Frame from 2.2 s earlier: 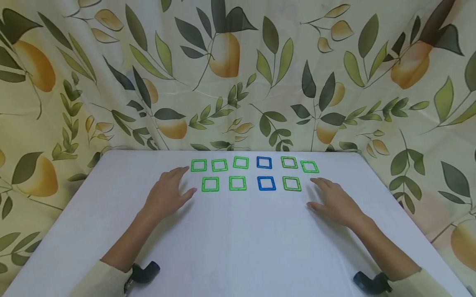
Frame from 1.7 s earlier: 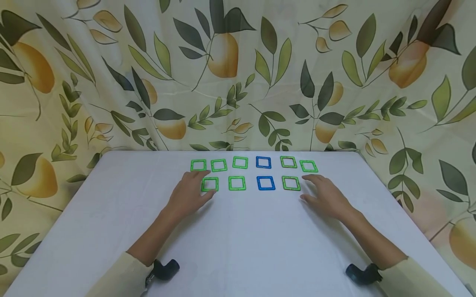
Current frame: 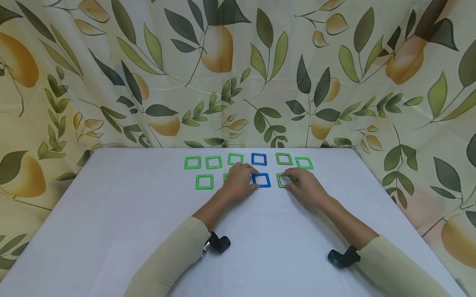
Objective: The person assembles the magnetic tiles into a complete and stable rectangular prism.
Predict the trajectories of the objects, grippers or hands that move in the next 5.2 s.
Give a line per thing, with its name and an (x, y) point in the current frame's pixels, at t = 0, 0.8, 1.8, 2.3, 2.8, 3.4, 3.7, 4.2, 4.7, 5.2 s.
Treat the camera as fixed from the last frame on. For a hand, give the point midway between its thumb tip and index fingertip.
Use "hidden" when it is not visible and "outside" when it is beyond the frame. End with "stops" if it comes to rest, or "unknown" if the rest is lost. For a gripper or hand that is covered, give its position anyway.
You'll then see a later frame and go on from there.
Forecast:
blue square magnetic tile: (261, 180) (262, 183) (259, 184) (258, 185) (259, 185) (257, 186) (255, 187) (252, 188) stops
green square magnetic tile: (286, 181) (280, 183) (276, 185) (276, 185) (276, 185) (274, 187) (272, 187) (269, 188) stops
left hand: (267, 179) (266, 182) (241, 179) (239, 179) stops
right hand: (291, 180) (284, 182) (282, 184) (282, 183) (284, 183) (284, 184) (283, 185) stops

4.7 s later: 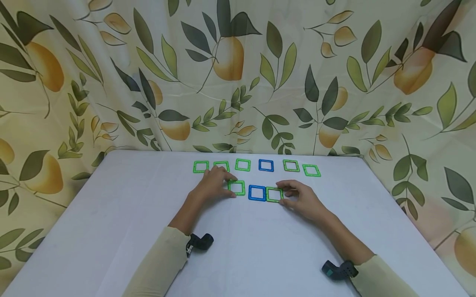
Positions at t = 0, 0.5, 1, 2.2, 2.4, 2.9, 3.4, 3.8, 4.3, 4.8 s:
right hand: (287, 193) (287, 193) (288, 193) (284, 194) (284, 195) (284, 195) (284, 195) (284, 195) (287, 188) (301, 180)

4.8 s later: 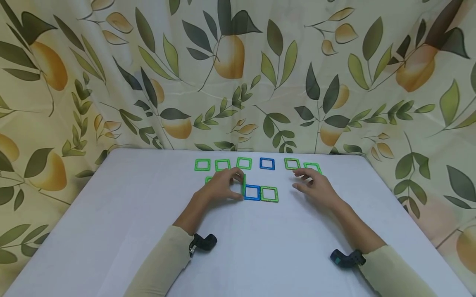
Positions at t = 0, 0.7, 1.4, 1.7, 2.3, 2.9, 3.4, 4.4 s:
right hand: (302, 178) (315, 172) (321, 167) (320, 168) (323, 170) stops

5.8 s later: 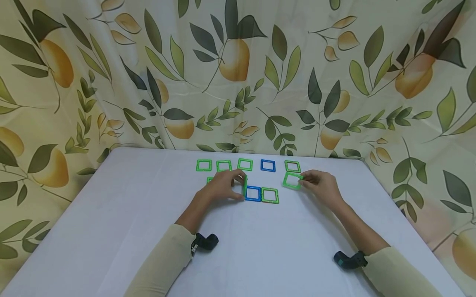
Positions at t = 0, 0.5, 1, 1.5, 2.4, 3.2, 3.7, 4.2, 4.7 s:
green square magnetic tile: (293, 181) (285, 183) (277, 186) (271, 188) (262, 191) (256, 193) stops
right hand: (309, 179) (300, 182) (293, 185) (286, 187) (277, 191) (270, 193) stops

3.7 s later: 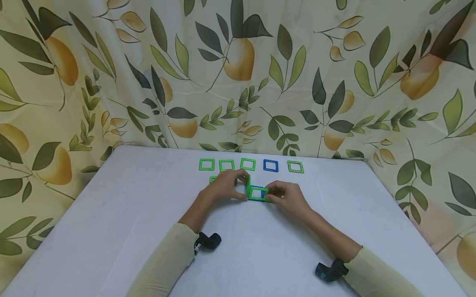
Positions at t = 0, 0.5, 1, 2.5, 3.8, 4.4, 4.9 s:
right hand: (273, 194) (273, 195) (274, 195) (290, 182) (307, 167) (306, 165) (306, 163)

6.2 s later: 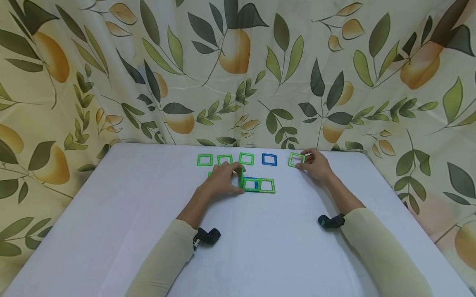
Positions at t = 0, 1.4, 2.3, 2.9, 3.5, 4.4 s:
green square magnetic tile: (297, 160) (297, 165) (283, 173) (277, 180) (273, 184) (269, 185)
right hand: (308, 159) (312, 164) (299, 171) (292, 178) (290, 182) (285, 185)

